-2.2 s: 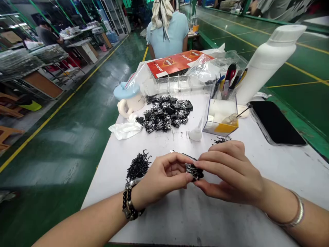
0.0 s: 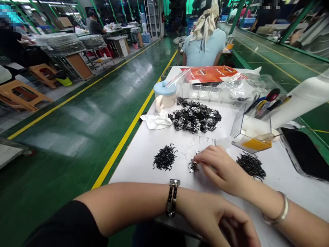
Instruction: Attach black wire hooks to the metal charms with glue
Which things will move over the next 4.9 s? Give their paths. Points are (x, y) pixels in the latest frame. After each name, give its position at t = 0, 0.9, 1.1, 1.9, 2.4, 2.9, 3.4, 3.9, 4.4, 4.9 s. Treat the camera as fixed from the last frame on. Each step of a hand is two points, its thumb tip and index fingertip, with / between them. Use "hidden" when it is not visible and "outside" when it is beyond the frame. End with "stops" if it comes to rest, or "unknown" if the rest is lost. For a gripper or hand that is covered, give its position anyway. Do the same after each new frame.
black and silver metal charm: hidden (240, 189) (237, 179) (237, 179) (239, 181) (241, 186) (243, 190) (244, 193) (245, 193) (246, 197)
black wire hook: hidden hidden (242, 170) (244, 176) (242, 177) (244, 181) (246, 186) (248, 189) (249, 190) hidden
left hand: outside (249, 206)/(234, 183) (242, 191)/(231, 172) (240, 185)/(234, 170) (242, 186)/(234, 174) (242, 190)/(236, 175) (242, 194)/(239, 180) (241, 198)/(240, 181) (241, 201)/(239, 182) (244, 208)/(238, 187)
right hand: (204, 162)/(196, 163) (248, 160)/(248, 161) (253, 168)/(252, 170) (252, 171)/(252, 174) (248, 174)/(247, 176) (250, 178)/(250, 181) (254, 183)/(255, 186) (256, 184)/(255, 188) (257, 186)/(256, 190) (248, 197)/(243, 186)

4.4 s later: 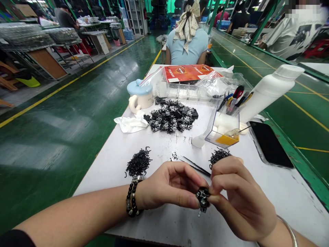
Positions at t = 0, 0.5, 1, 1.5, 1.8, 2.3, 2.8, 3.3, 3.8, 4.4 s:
black and silver metal charm: (203, 199) (204, 204) (206, 211) (204, 208) (203, 209) (203, 203) (202, 205) (198, 189) (198, 189) (193, 168)
black wire hook: hidden hidden hidden hidden hidden hidden hidden (233, 174) (235, 175) (200, 163)
left hand: (198, 210)/(200, 187) (199, 218)/(198, 193) (197, 227)/(200, 203) (198, 220)/(199, 198) (201, 212)/(197, 198) (202, 210)/(197, 194) (202, 207)/(201, 193) (194, 185)/(199, 180) (193, 185)/(198, 179) (190, 166)/(194, 163)
right hand: (215, 190)/(214, 194) (207, 203)/(202, 192) (209, 213)/(199, 207) (209, 209)/(204, 205) (209, 203)/(206, 203) (205, 199)/(201, 196) (206, 199)/(197, 194) (238, 180)/(237, 176) (237, 176)/(240, 175) (217, 175)/(201, 164)

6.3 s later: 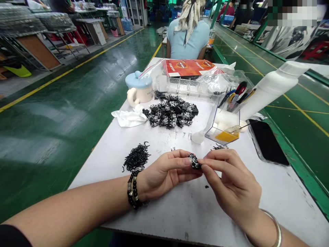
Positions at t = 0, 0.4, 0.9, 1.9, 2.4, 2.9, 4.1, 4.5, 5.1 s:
black and silver metal charm: (194, 162) (195, 163) (196, 163) (195, 161) (196, 163) (195, 163) (197, 173) (194, 175) (193, 169)
left hand: (194, 162)/(193, 156) (195, 163)/(195, 158) (196, 163)/(195, 159) (195, 162)/(195, 157) (196, 163)/(196, 159) (195, 163)/(195, 158) (190, 175)/(204, 170) (187, 176)/(196, 176) (189, 178)/(195, 173)
right hand: (206, 167)/(200, 163) (208, 167)/(202, 163) (210, 167)/(204, 164) (208, 169)/(204, 164) (209, 169)/(204, 165) (206, 172)/(203, 165) (201, 172)/(196, 169) (197, 174)/(193, 170) (190, 177)/(187, 166)

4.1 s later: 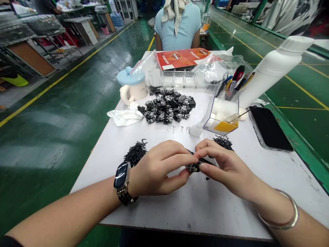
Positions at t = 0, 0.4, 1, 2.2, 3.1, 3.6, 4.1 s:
black and silver metal charm: (193, 166) (191, 169) (190, 163) (191, 167) (195, 176) stops
small white glue bottle: (196, 130) (196, 130) (196, 130) (196, 130) (239, 149) (236, 152) (236, 153)
left hand: (187, 169)/(200, 163) (184, 170)/(192, 170) (187, 171)/(192, 166) (191, 168)/(186, 163) (194, 177)/(189, 172) stops
right hand: (198, 165)/(193, 163) (194, 168)/(190, 164) (187, 171)/(185, 160) (197, 139)/(206, 128) (234, 142)/(240, 150) (227, 149)/(236, 157) (228, 151)/(236, 159)

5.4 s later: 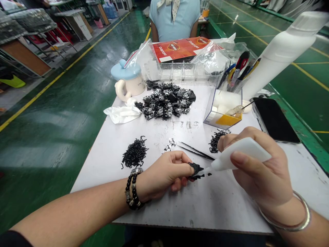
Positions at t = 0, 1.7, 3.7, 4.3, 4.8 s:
small white glue bottle: (239, 155) (195, 126) stops
thin metal pick tool: (243, 108) hidden hidden (219, 147) (218, 147)

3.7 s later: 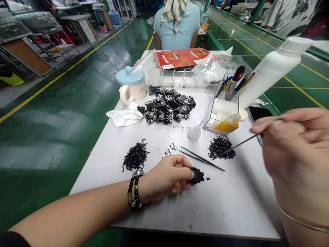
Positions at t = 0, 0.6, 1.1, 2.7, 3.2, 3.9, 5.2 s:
black and silver metal charm: (196, 176) (196, 176) (197, 176) (196, 176) (197, 177) (194, 168) (195, 169)
thin metal pick tool: hidden (218, 152) (218, 152) hidden (265, 114) (243, 109) (243, 109)
left hand: (194, 178)/(190, 171) (194, 178)/(191, 170) (194, 177)/(190, 171) (194, 177)/(190, 171) (195, 180)/(191, 172) (194, 170)/(189, 163) (196, 172)/(192, 164)

